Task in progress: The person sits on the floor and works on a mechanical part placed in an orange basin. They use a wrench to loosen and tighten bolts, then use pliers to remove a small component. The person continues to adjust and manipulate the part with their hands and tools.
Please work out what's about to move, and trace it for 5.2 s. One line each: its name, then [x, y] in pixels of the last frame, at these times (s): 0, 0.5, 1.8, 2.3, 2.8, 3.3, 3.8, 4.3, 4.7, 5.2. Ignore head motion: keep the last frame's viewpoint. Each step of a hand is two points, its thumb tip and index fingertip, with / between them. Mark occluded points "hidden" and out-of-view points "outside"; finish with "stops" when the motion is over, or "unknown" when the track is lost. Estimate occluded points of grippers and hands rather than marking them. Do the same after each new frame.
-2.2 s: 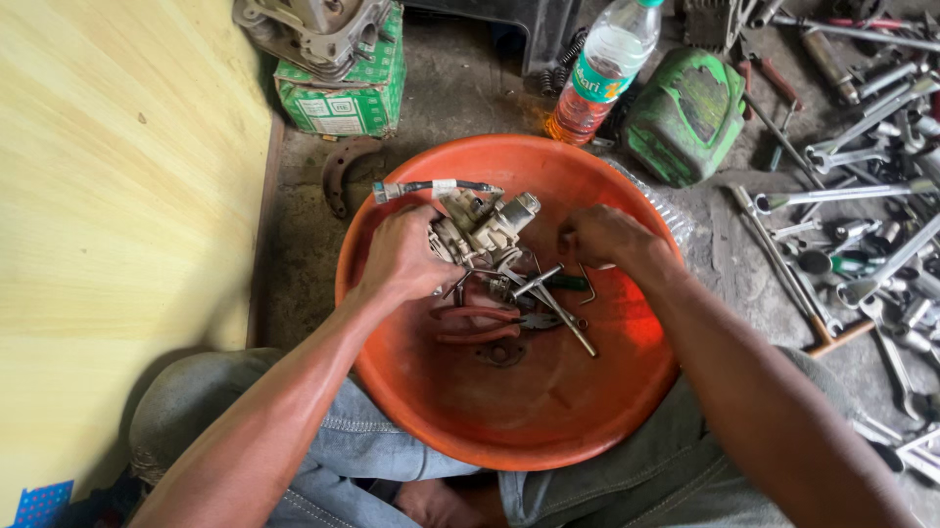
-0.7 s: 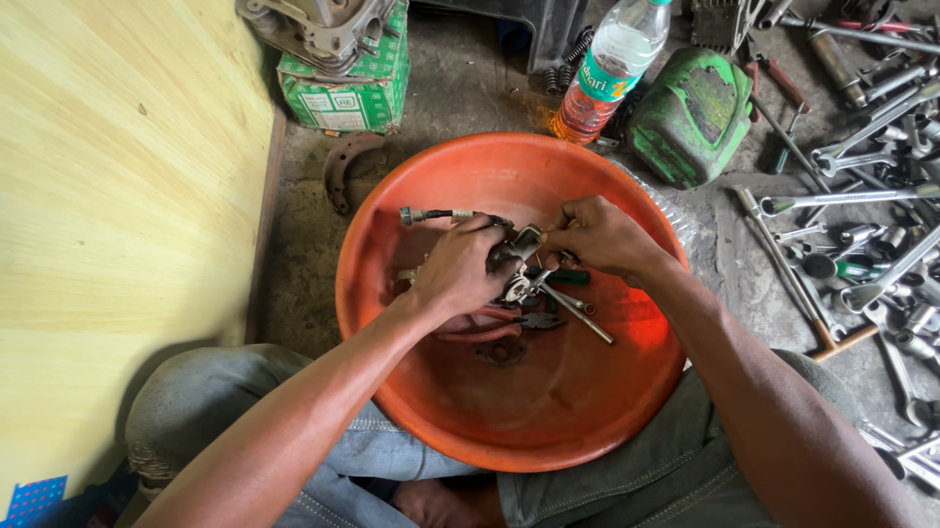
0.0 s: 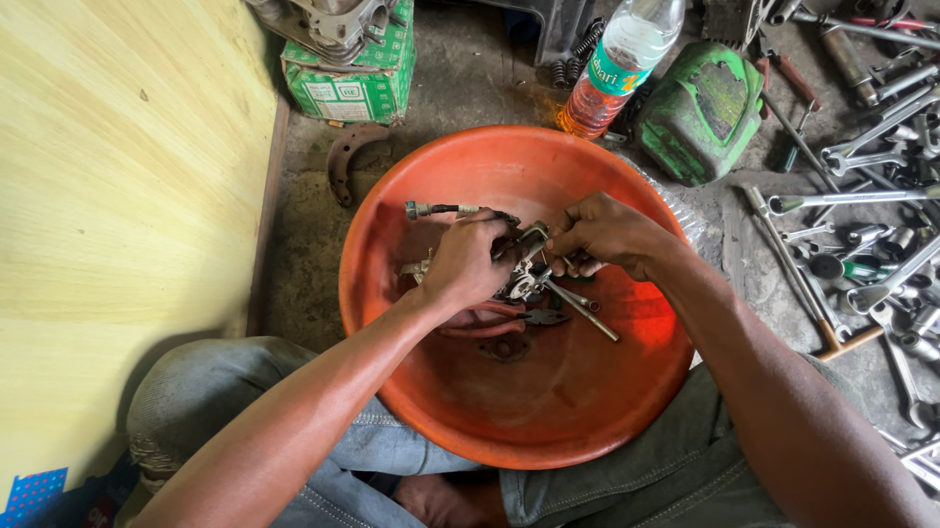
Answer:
metal throttle body with cable: [504, 261] [505, 261] [495, 260] [494, 261] [493, 257] [476, 246] [493, 263] [498, 261] [505, 264] [509, 264]
L-shaped hex key: [540, 232] [538, 231] [517, 229] [521, 228] [553, 229] [551, 225] [550, 222] [548, 219] [560, 196] [546, 220]
cylindrical valve with metal bracket: [527, 243] hidden hidden hidden [523, 244] [503, 210] [526, 249] [526, 248] [530, 244] [535, 243]
left hand: [525, 248]/[512, 239] [524, 251]/[515, 231] [519, 270]/[478, 235] [522, 271]/[495, 230] [527, 275]/[493, 231] [505, 249]/[463, 222] [520, 282]/[485, 235] [521, 283]/[489, 236] [531, 257]/[497, 227] [538, 254]/[520, 241]
right hand: [550, 246]/[559, 251] [549, 253]/[558, 252] [504, 214]/[528, 244] [512, 217]/[515, 229] [559, 243]/[549, 228] [529, 259]/[521, 247] [536, 254]/[525, 237] [547, 216]/[562, 215] [589, 182]/[588, 195] [566, 202]/[571, 217]

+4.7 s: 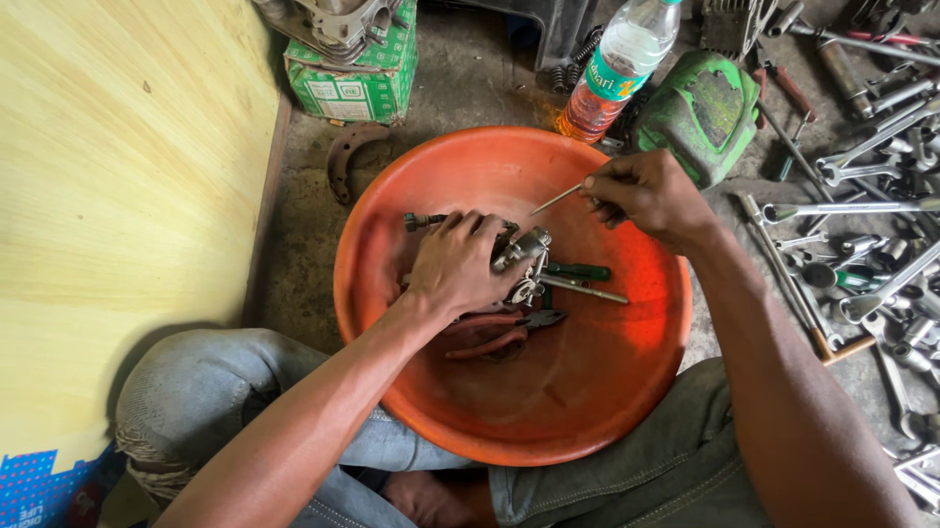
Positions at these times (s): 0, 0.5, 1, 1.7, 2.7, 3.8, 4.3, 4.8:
L-shaped hex key: [558, 198] [544, 222] [542, 224] [540, 225] [548, 219] [541, 223] stops
left hand: [528, 258]/[495, 228] [535, 255]/[517, 242] stops
right hand: [587, 185]/[586, 198] [563, 204]/[569, 219] [566, 198]/[568, 216] [562, 210]/[566, 218] [577, 201]/[566, 196] [564, 228]/[555, 215] [564, 218]/[550, 206] [562, 204]/[557, 192]

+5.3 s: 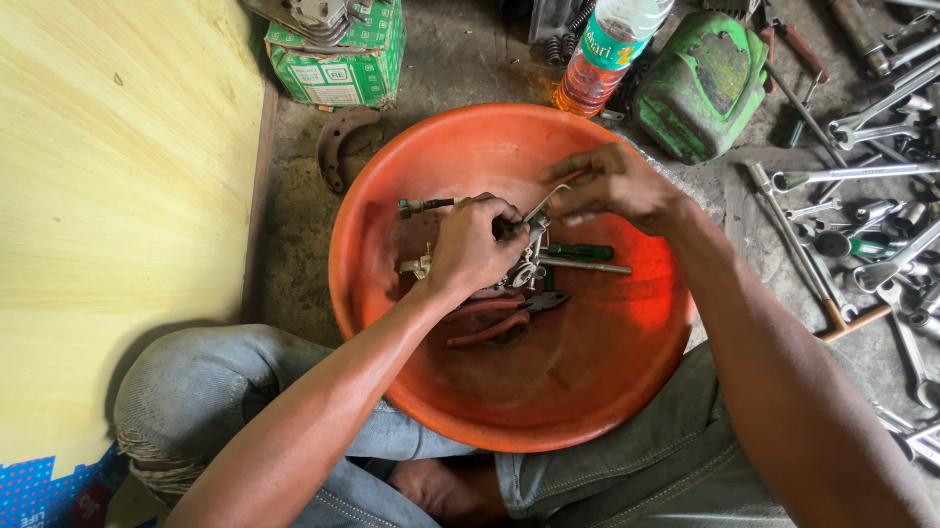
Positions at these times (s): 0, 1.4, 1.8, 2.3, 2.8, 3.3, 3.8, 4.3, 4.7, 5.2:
L-shaped hex key: [545, 201] [543, 211] [537, 210] [538, 216] [535, 215] [569, 185] [596, 197] [604, 170] [570, 180] [551, 206]
cylindrical valve with metal bracket: [535, 226] [531, 224] [534, 225] [533, 230] [538, 225] [545, 227] [543, 230] [553, 231] [500, 217] [518, 220]
left hand: [525, 232]/[514, 227] [531, 236]/[515, 223] [522, 235]/[512, 225] [526, 234]/[513, 224] [525, 236]/[515, 224] [544, 216]/[538, 212] [536, 257]/[526, 195] [556, 274]/[553, 220] [525, 261]/[507, 209] [532, 264]/[517, 220]
right hand: [562, 205]/[548, 192] [551, 217]/[551, 204] [552, 225]/[534, 206] [554, 222]/[535, 213] [558, 214]/[538, 205] [590, 186]/[567, 177] [594, 182]/[581, 172] [594, 167]/[598, 176] [579, 191]/[570, 180] [552, 220]/[548, 217]

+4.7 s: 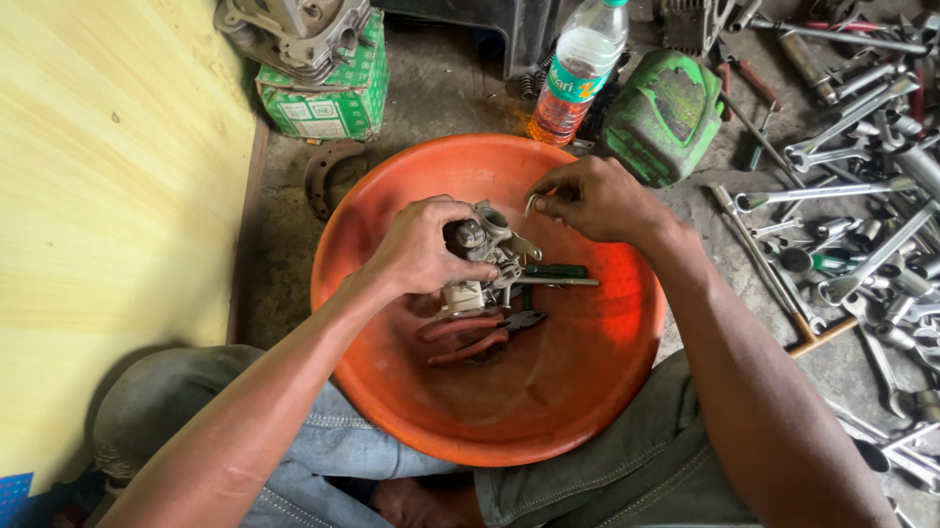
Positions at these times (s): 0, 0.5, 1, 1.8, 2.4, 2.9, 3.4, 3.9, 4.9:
metal throttle body with cable: [476, 258] [477, 266] [480, 266] [495, 260] [495, 253] [496, 252] [497, 255] [494, 257] [486, 257]
L-shaped hex key: [535, 198] [516, 222] [521, 225] hidden hidden [543, 229] hidden hidden hidden
cylindrical valve with metal bracket: [468, 235] [486, 236] [496, 233] [520, 225] [522, 223] [525, 225] [525, 232] [524, 236] [517, 253]
left hand: [494, 275]/[476, 227] [501, 278]/[486, 237] [514, 276]/[497, 230] [526, 246]/[513, 222] [513, 243]/[509, 220] [522, 253]/[517, 222] [518, 251]/[514, 228] [524, 253]/[516, 231] [520, 268]/[510, 251]
right hand: [543, 208]/[535, 198] [517, 235]/[515, 234] [522, 230]/[520, 224] [543, 234]/[535, 228] [543, 222]/[547, 224] [537, 238]/[538, 226] [545, 270]/[546, 253] [550, 268]/[543, 252] [567, 180]/[565, 193]

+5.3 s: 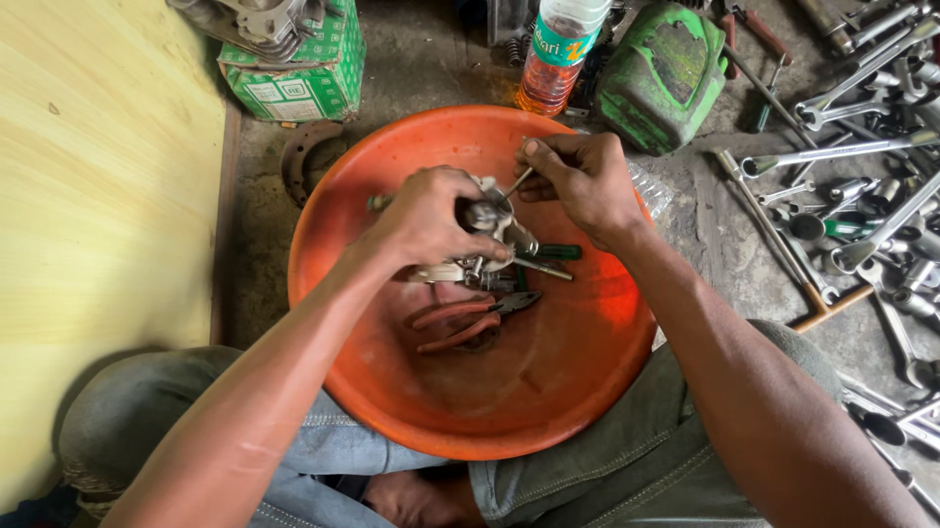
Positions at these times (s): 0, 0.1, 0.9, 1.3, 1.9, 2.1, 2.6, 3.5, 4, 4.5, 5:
metal throttle body with cable: [473, 238] [470, 236] [466, 241] [464, 240] [466, 238] [463, 238] [459, 237] stops
L-shaped hex key: [519, 180] [516, 180] [500, 204] [497, 183] [502, 171] [498, 178] [505, 182] [500, 175] [500, 154] [502, 156] [494, 165]
cylindrical valve with metal bracket: [483, 216] [469, 214] [478, 214] [477, 213] [476, 205] [477, 203] [482, 203] [474, 197] stops
left hand: [499, 256]/[476, 220] [490, 255]/[469, 214] [498, 257]/[478, 213] [498, 256]/[473, 219] [497, 246]/[477, 207] [496, 243]/[481, 205] [497, 241]/[486, 205] [489, 233]/[477, 201] [489, 232]/[467, 202] stops
right hand: [531, 147]/[523, 162] [524, 148]/[513, 159] [499, 162]/[503, 171] [499, 174]/[498, 172] [516, 140]/[506, 143] [496, 153]/[495, 141] [502, 174]/[497, 175] [493, 166]/[490, 162] [498, 176]/[516, 125] [492, 183]/[488, 172] [491, 186]/[489, 177]

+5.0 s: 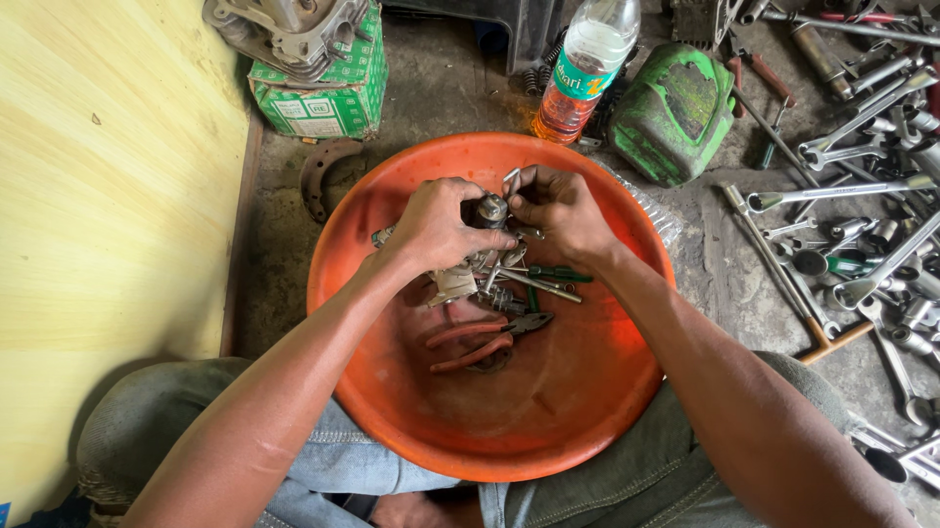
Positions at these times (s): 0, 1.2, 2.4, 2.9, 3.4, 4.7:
L-shaped hex key: [514, 183] [526, 176] [540, 172] [524, 190] [527, 191] [586, 103]
cylindrical valve with metal bracket: [492, 211] [495, 209] [495, 214] [503, 220] [516, 215] [563, 139]
left hand: [508, 248]/[489, 216] [509, 247]/[487, 219] [509, 251]/[490, 220] [513, 255]/[492, 227] [511, 272]/[502, 200] [493, 277]/[494, 221]
right hand: [510, 204]/[509, 195] [515, 207]/[509, 192] [517, 218]/[543, 189] [510, 236]/[504, 208] [517, 241]/[515, 200] [574, 153]/[570, 119]

